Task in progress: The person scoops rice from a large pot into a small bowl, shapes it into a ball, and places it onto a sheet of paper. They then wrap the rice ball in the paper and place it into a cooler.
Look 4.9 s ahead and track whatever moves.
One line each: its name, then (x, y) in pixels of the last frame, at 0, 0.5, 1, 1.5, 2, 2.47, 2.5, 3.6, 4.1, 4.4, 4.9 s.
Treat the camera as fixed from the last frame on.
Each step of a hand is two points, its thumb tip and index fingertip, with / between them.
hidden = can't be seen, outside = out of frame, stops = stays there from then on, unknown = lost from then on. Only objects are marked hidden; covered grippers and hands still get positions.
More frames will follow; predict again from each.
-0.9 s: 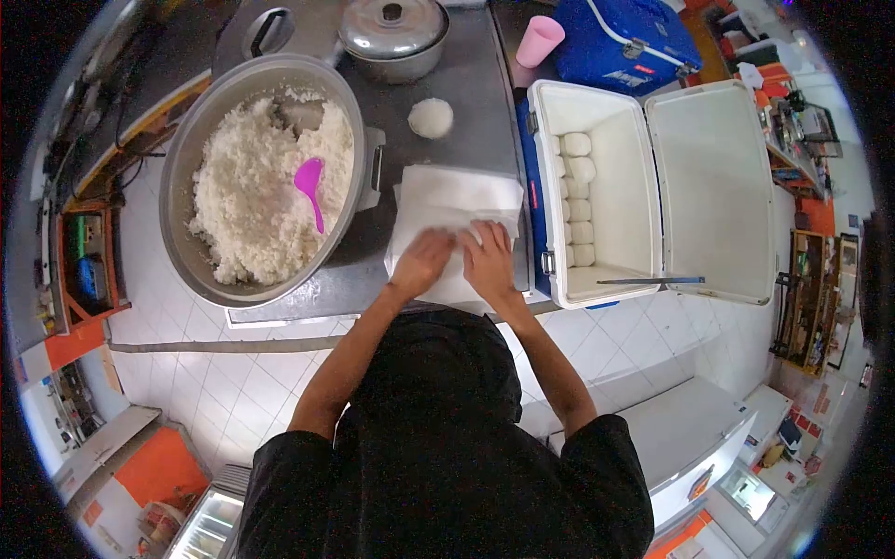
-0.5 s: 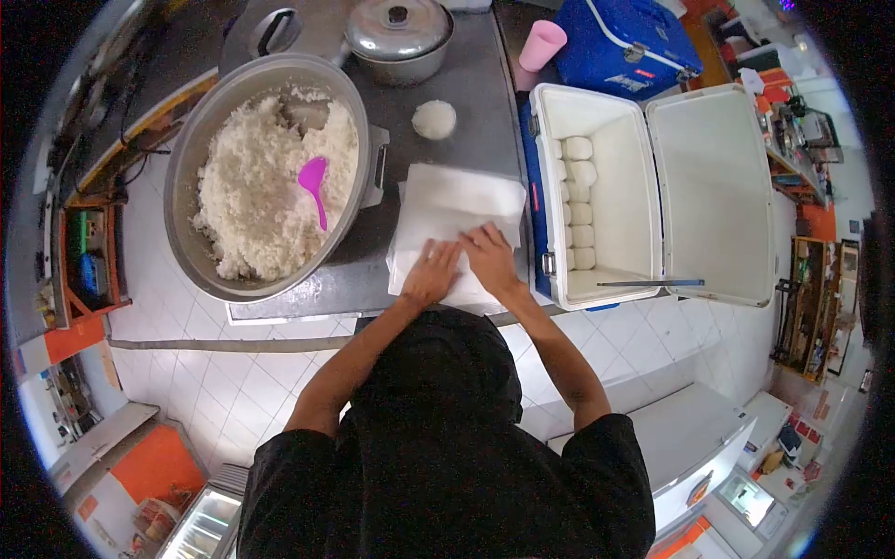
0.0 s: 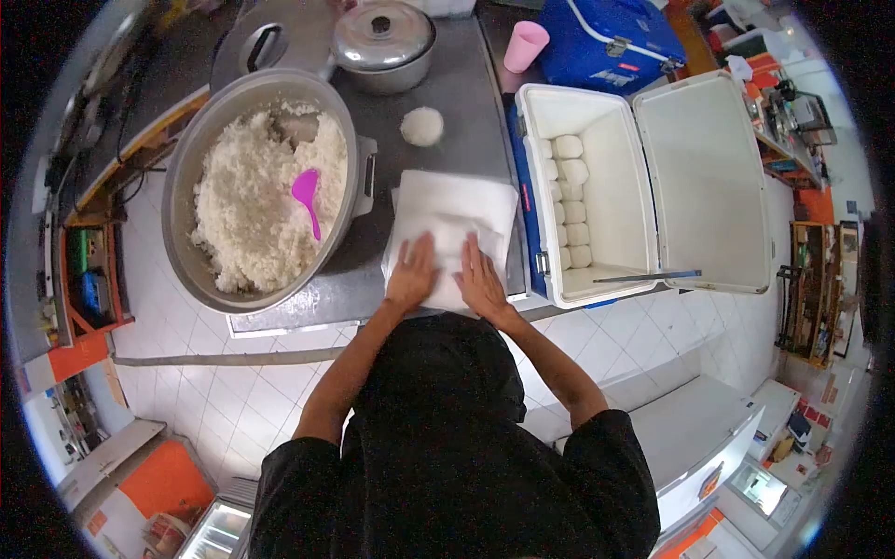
paper-wrapped rice ball: (447, 240) (453, 237) (445, 242) (430, 247) (450, 228) (582, 179) (590, 183) (579, 193) stops
small clear bowl: (422, 127) (422, 127) (422, 127) (422, 127) (422, 127) (422, 127) (422, 127) (448, 157) (473, 251) (455, 227) (455, 147)
molded rice ball: (422, 126) (422, 126) (422, 126) (422, 126) (422, 126) (422, 126) (422, 126) (445, 159) (473, 253) (457, 229) (454, 232)
left hand: (441, 266)/(437, 239) (425, 245)/(432, 235) (432, 233)/(435, 207) (433, 246)/(428, 219) (432, 225)/(442, 204) (531, 172)/(534, 156) (521, 161)/(521, 143) (464, 175)/(447, 122) (428, 301)/(425, 258) (415, 302)/(422, 277) (408, 302)/(420, 288)
right hand: (458, 269)/(464, 240) (473, 241)/(473, 224) (477, 240)/(477, 232) (466, 248)/(466, 235) (441, 241)/(455, 223) (554, 186)/(569, 180) (565, 187)/(574, 185) (592, 217)/(583, 215) (488, 244)/(477, 234) (443, 227)/(471, 207) (474, 251)/(475, 240)

